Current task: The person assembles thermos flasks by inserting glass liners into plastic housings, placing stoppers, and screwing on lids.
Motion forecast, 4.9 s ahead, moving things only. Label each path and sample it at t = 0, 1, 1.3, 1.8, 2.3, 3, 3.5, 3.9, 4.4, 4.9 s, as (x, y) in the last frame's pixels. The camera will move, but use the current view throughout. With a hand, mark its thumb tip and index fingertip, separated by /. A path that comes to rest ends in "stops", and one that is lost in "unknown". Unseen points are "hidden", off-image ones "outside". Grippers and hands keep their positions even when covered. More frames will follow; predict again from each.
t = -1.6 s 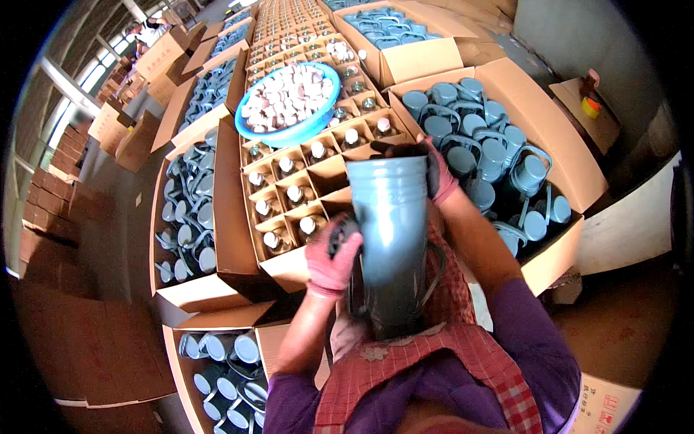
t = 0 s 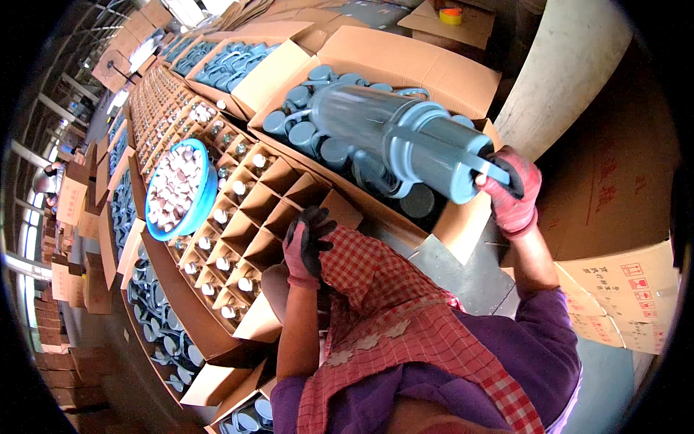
blue plastic thermos housing: (396, 136) (358, 119) hidden hidden hidden hidden hidden hidden hidden hidden
blue plastic thermos housing: hidden hidden (377, 130) (340, 90) (236, 292) (249, 304) (239, 303) (258, 280) stops
round blue thermos base cap: hidden hidden hidden (248, 141) (157, 280) (187, 292) (192, 274) (185, 263) (192, 236) (162, 253)
silvery glass liner with stopper: (258, 163) (258, 163) (258, 163) (258, 163) (258, 163) (258, 163) (258, 163) (258, 163) (260, 169) (153, 208)
left hand: (299, 223)/(313, 212) (301, 254)/(313, 242) (305, 255)/(312, 243) (288, 235)/(294, 222) (212, 292)/(216, 280) (176, 285)/(189, 251) (179, 311)/(172, 278) (192, 265)/(178, 266) (183, 249)/(188, 240) (170, 229)/(176, 210)
right hand: (470, 181)/(483, 164) (370, 123)/(362, 103) (368, 136)/(370, 121) (375, 69)/(378, 49) (361, 299)/(344, 294) (191, 294)/(184, 285) (199, 260)/(190, 258) (235, 199)/(239, 191) (273, 170)/(257, 146) (185, 205)/(153, 193)

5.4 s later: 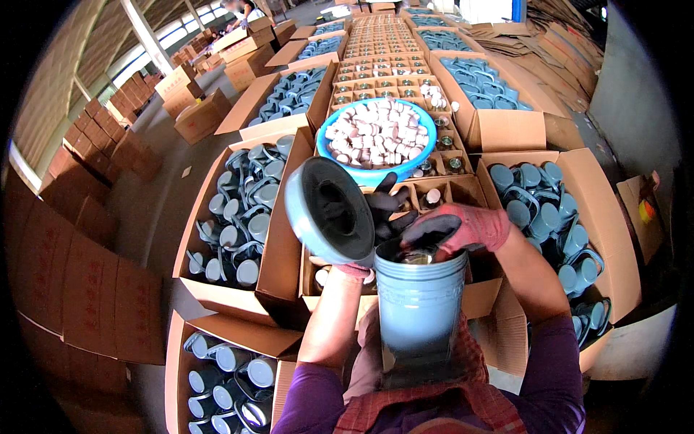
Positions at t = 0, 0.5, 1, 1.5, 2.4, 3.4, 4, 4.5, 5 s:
blue plastic thermos housing: (420, 307) (420, 307) (434, 325) (417, 314) (395, 323) (422, 305) (433, 308) (449, 323) (432, 301)
round blue thermos base cap: (330, 212) (406, 226) (443, 260) (423, 242) (402, 246) (420, 248) (434, 264) (465, 286) (447, 239)
left hand: (347, 198)/(377, 180) (384, 263)/(376, 220) (418, 298)/(422, 244) (385, 262)/(399, 239) (419, 282)/(400, 242) (395, 272)/(392, 244) (392, 255)/(412, 251) (439, 290)/(448, 290) (397, 304)/(402, 301)
right hand: (439, 254)/(411, 231) (465, 194)/(437, 186) (500, 245)/(467, 225) (482, 206)/(440, 212) (412, 216)/(377, 235) (474, 222)/(423, 216) (463, 269)/(439, 267) (467, 311)/(470, 284) (491, 357)/(491, 306)

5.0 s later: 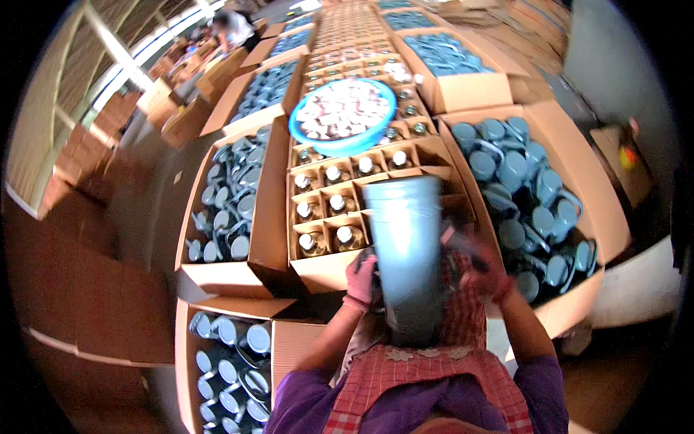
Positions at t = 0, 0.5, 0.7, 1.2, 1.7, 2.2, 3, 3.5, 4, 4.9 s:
blue plastic thermos housing: (408, 255) (424, 237) (525, 197) (548, 182) (541, 154) (538, 161) (512, 158) (552, 171) (535, 185) hidden
round blue thermos base cap: (401, 189) (378, 164) (493, 133) hidden hidden hidden hidden hidden hidden hidden
left hand: (372, 258)/(377, 255) (377, 233)/(393, 226) (445, 206)/(454, 207) (437, 236)/(439, 225) (427, 237)/(431, 227) (429, 235)/(431, 226) (432, 240)/(436, 229) (429, 239)/(436, 231) (428, 233)/(433, 228) (427, 231)/(432, 224)
right hand: (457, 288)/(449, 240) (484, 307)/(500, 294) (559, 252)/(577, 249) (562, 161)/(570, 142) (538, 117)/(537, 99) (554, 102)/(557, 98) (485, 135)/(479, 121) (582, 113)/(590, 106) (542, 167)/(546, 156) (572, 157)/(576, 165)

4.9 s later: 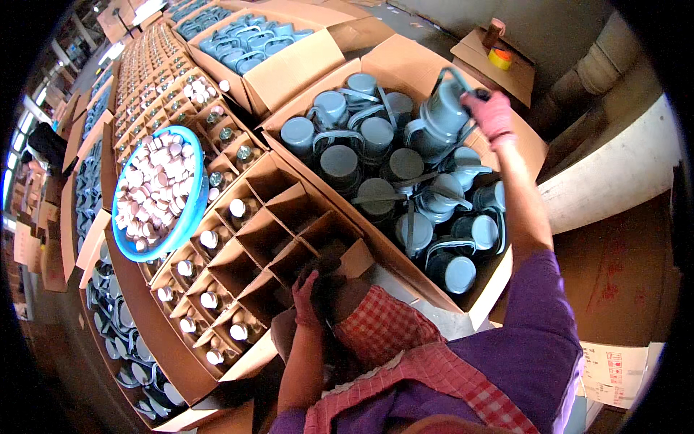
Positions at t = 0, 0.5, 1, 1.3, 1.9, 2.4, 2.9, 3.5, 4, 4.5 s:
blue plastic thermos housing: (442, 117) (299, 272) (309, 358) (270, 378) (229, 414) (229, 414) (229, 414) (229, 414) (253, 402) (259, 400)
round blue thermos base cap: hidden (219, 173) (247, 328) (216, 332) (169, 361) hidden hidden (124, 355) (197, 371) (201, 378)
silvery glass liner with stopper: (210, 301) (210, 301) (210, 301) (210, 301) (218, 302) (209, 303) (118, 377) (215, 380) hidden hidden
left hand: (315, 279)/(316, 266) (287, 264)/(291, 250) (245, 318)/(251, 298) (153, 421)/(134, 354) (151, 385)/(153, 364) unknown
right hand: (458, 99)/(465, 105) (419, 363)/(400, 361) (244, 335)/(248, 305) (227, 318)/(212, 292) (219, 305)/(207, 290) (209, 305)/(188, 287) (140, 360)/(109, 331) (220, 366)/(195, 368) (199, 315)/(195, 316) (217, 360)/(209, 334)

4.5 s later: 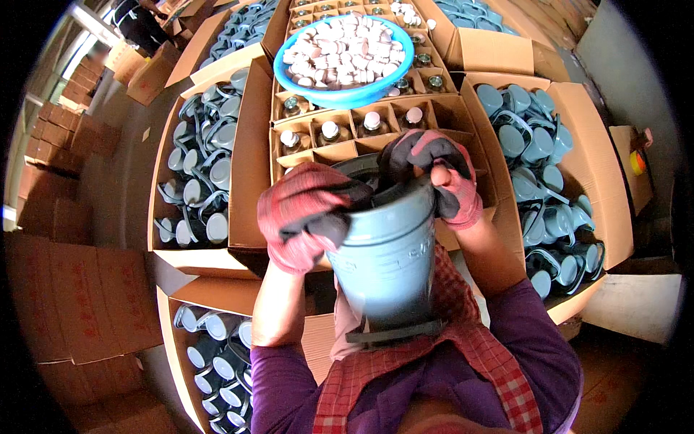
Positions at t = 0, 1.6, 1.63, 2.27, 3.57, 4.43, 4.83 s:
blue plastic thermos housing: (388, 258) (379, 248) (375, 252) (403, 274) (374, 268) (604, 174) (604, 185)
blue plastic thermos housing: hidden hidden hidden hidden (533, 191) (519, 181) (532, 173)
round blue thermos base cap: (380, 190) (362, 183) (357, 187) (393, 225) (309, 206) hidden hidden
left hand: (342, 244)/(336, 202) (338, 229)/(339, 191) (315, 230)/(324, 194) (393, 192)/(428, 189) (357, 262)/(348, 246) (507, 189)/(516, 168) (522, 185)/(526, 171)
right hand: (427, 179)/(411, 161) (461, 174)/(393, 153) (460, 185)/(391, 154) (437, 276)/(401, 251) (456, 341)/(461, 313) (624, 193)/(634, 176) (646, 188)/(654, 180)

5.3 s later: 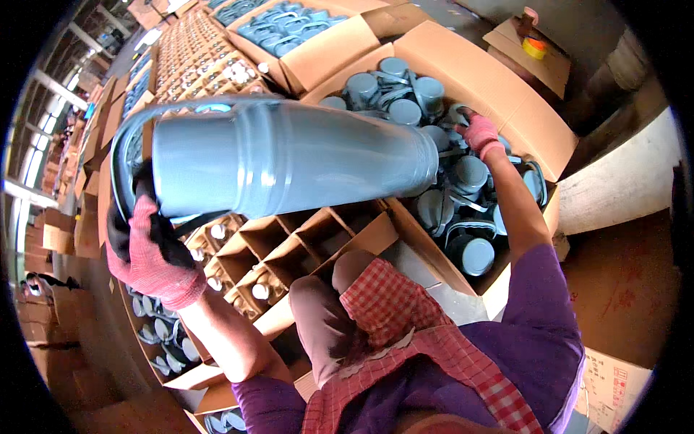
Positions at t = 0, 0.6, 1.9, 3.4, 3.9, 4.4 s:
blue plastic thermos housing: (287, 157) (311, 296) (263, 344) (259, 349) (259, 349) (273, 354)
round blue thermos base cap: (426, 161) (269, 197) (192, 306) (191, 348) (182, 305) (230, 318)
silvery glass liner with stopper: (262, 291) (262, 291) hidden (221, 298) (232, 318) hidden
left hand: (144, 202)/(126, 190) (362, 382)/(359, 362) (202, 313)/(181, 298) (186, 311)/(195, 281) (190, 339)/(168, 312) (253, 375)/(213, 328)
right hand: (458, 125)/(460, 112) (256, 213)/(266, 169) (203, 267)/(198, 273) (217, 283)/(190, 275) (208, 237)/(202, 239) (244, 279)/(244, 269)

